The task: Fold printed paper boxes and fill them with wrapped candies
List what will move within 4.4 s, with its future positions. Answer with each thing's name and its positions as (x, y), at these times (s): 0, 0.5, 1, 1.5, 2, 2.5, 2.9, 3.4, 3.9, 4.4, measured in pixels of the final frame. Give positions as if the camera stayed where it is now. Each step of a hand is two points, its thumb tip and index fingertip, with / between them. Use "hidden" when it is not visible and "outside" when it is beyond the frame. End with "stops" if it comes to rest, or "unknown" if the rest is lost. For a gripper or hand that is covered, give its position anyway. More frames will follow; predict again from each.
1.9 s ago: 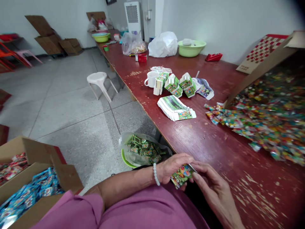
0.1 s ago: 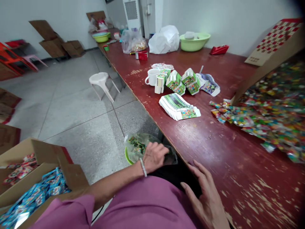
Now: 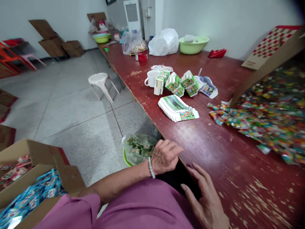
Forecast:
green printed paper box: (186, 115) (187, 112) (200, 135) (198, 185) (192, 171) (201, 175) (196, 180) (197, 180) (197, 180) (198, 170)
left hand: (176, 153)/(181, 150) (186, 118)/(181, 112) (193, 136)/(186, 135) (213, 211)/(214, 212) (209, 189)/(201, 189) (205, 177)/(203, 159) (206, 172)/(202, 157) (200, 158)/(211, 168) (206, 163)/(215, 167) (209, 160)/(213, 160)
right hand: (186, 183)/(187, 168) (190, 180)/(188, 170) (216, 164)/(226, 155) (209, 176)/(209, 158) (203, 173)/(199, 173) (214, 170)/(208, 164) (210, 171)/(208, 169) (210, 173)/(209, 174) (210, 168)/(210, 174) (208, 165)/(204, 166)

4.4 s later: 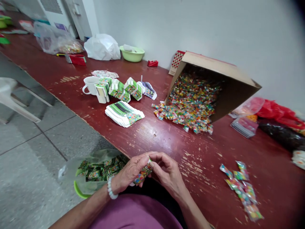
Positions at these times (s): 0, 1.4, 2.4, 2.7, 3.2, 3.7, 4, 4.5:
green printed paper box: (142, 174) (111, 196) (141, 178) (141, 178) (140, 173) (138, 173) stops
green and blue wrapped candy: hidden (169, 126) (156, 158) (157, 159) (157, 161) (154, 163) stops
left hand: (151, 158)/(158, 155) (108, 203)/(115, 193) (151, 166)/(151, 168) (152, 166)/(151, 168) (153, 169)/(148, 160) (151, 167)/(145, 159) stops
right hand: (151, 163)/(150, 165) (172, 125)/(169, 124) (162, 154)/(161, 155) (164, 157)/(163, 156) (164, 161)/(164, 159) (161, 163)/(160, 160) (159, 165)/(159, 161) (157, 168)/(158, 162)

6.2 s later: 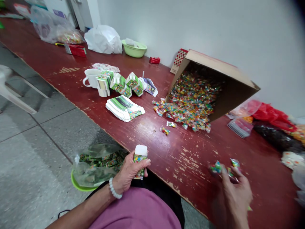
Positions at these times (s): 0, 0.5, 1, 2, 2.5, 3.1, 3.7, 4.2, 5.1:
green printed paper box: (139, 164) (136, 163) (141, 161) (136, 173) (138, 174) (138, 178) (136, 169) (111, 150) hidden
green and blue wrapped candy: (216, 168) (222, 173) stops
red and yellow wrapped candy: (165, 131) (164, 130) (155, 143) hidden hidden hidden hidden hidden hidden
left hand: (151, 160)/(146, 156) (147, 157)/(142, 155) (150, 164)/(147, 156) (141, 152)/(145, 157) (143, 153)/(149, 150) (145, 155)/(155, 156) (136, 147)/(143, 146) (114, 135)/(120, 136) (99, 164)/(99, 160)
right hand: (222, 167)/(228, 166) (167, 130)/(168, 130) (157, 144)/(157, 143) (146, 166)/(146, 160) (148, 163)/(148, 158) (147, 164)/(145, 167) (134, 186)/(148, 153) (162, 164)/(165, 151) (159, 168)/(163, 159)

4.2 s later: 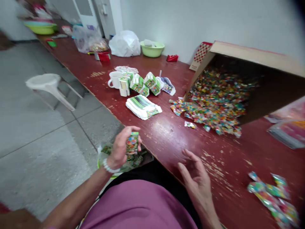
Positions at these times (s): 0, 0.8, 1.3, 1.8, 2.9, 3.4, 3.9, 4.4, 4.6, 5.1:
green printed paper box: (152, 112) (152, 112) (152, 112) (152, 112) (152, 112) (152, 109) (161, 152) (162, 168) (161, 163) (168, 159)
green basin lined with a plastic bag: (122, 159) (122, 159) (119, 152) hidden (124, 156) stops
left hand: (135, 130)/(140, 132) (120, 156)/(120, 152) (109, 153)/(108, 150) unknown
right hand: (180, 163)/(184, 151) (176, 167)/(180, 159) (174, 165)/(179, 158) (173, 165)/(178, 159) (177, 168)/(179, 161) (183, 166)/(182, 160) (175, 144)/(172, 140) (166, 162)/(169, 140) (168, 163)/(172, 141) (176, 153)/(177, 144)

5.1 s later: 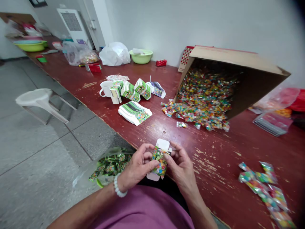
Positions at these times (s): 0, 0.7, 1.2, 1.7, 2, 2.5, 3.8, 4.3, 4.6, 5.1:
green printed paper box: (159, 162) (156, 170) (153, 168) (152, 166) (153, 163) (121, 187) (146, 168) (148, 168) (148, 169) (147, 170)
silvery yellow wrapped candy: (182, 125) (182, 125) (182, 125) (182, 125) (182, 125) (180, 135) hidden hidden hidden hidden
left hand: (160, 162)/(157, 149) (159, 162)/(158, 153) (154, 149)/(166, 154) (156, 148)/(165, 153) (159, 157)/(160, 152) (122, 191)/(129, 180) (151, 151)/(156, 147) (153, 151)/(158, 149) (150, 147)/(163, 152) (147, 151)/(153, 152)
right hand: (166, 154)/(167, 146) (163, 157)/(163, 154) (161, 157)/(161, 159) (159, 160)/(157, 163) (174, 133)/(170, 133) (178, 132)/(181, 130) (153, 159)/(154, 151) (153, 158)/(154, 160) (154, 156)/(155, 160) (143, 177)/(146, 155)

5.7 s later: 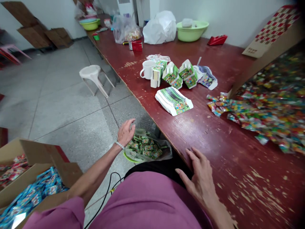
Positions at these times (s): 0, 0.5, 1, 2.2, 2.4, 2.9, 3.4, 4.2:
green printed paper box: (181, 107) (181, 107) (183, 107) (201, 174) (205, 175) (201, 164) (205, 162) (196, 172)
left hand: (136, 125)/(138, 121) (184, 109)/(176, 102) (180, 111)/(177, 107) (208, 191)/(221, 192) (212, 203)/(221, 196) (220, 177)/(212, 175) (212, 167)/(204, 141) (208, 159)/(198, 156)
right hand: (180, 168)/(187, 151) (182, 166)/(184, 153) (183, 165)/(184, 152) (218, 166)/(209, 145) (216, 175)/(212, 145) (215, 163)/(204, 157) (219, 160)/(220, 153) (211, 162)/(208, 157)

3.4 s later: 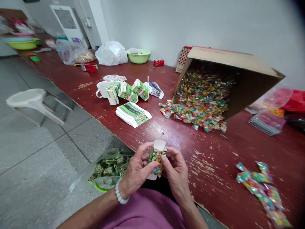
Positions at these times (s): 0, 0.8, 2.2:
green printed paper box: (157, 161) (153, 173) (148, 172)
left hand: (159, 164)/(154, 144) (155, 158)/(152, 159) (152, 160)/(155, 157)
right hand: (163, 156)/(165, 150) (160, 160)/(160, 156) (166, 126)/(164, 122)

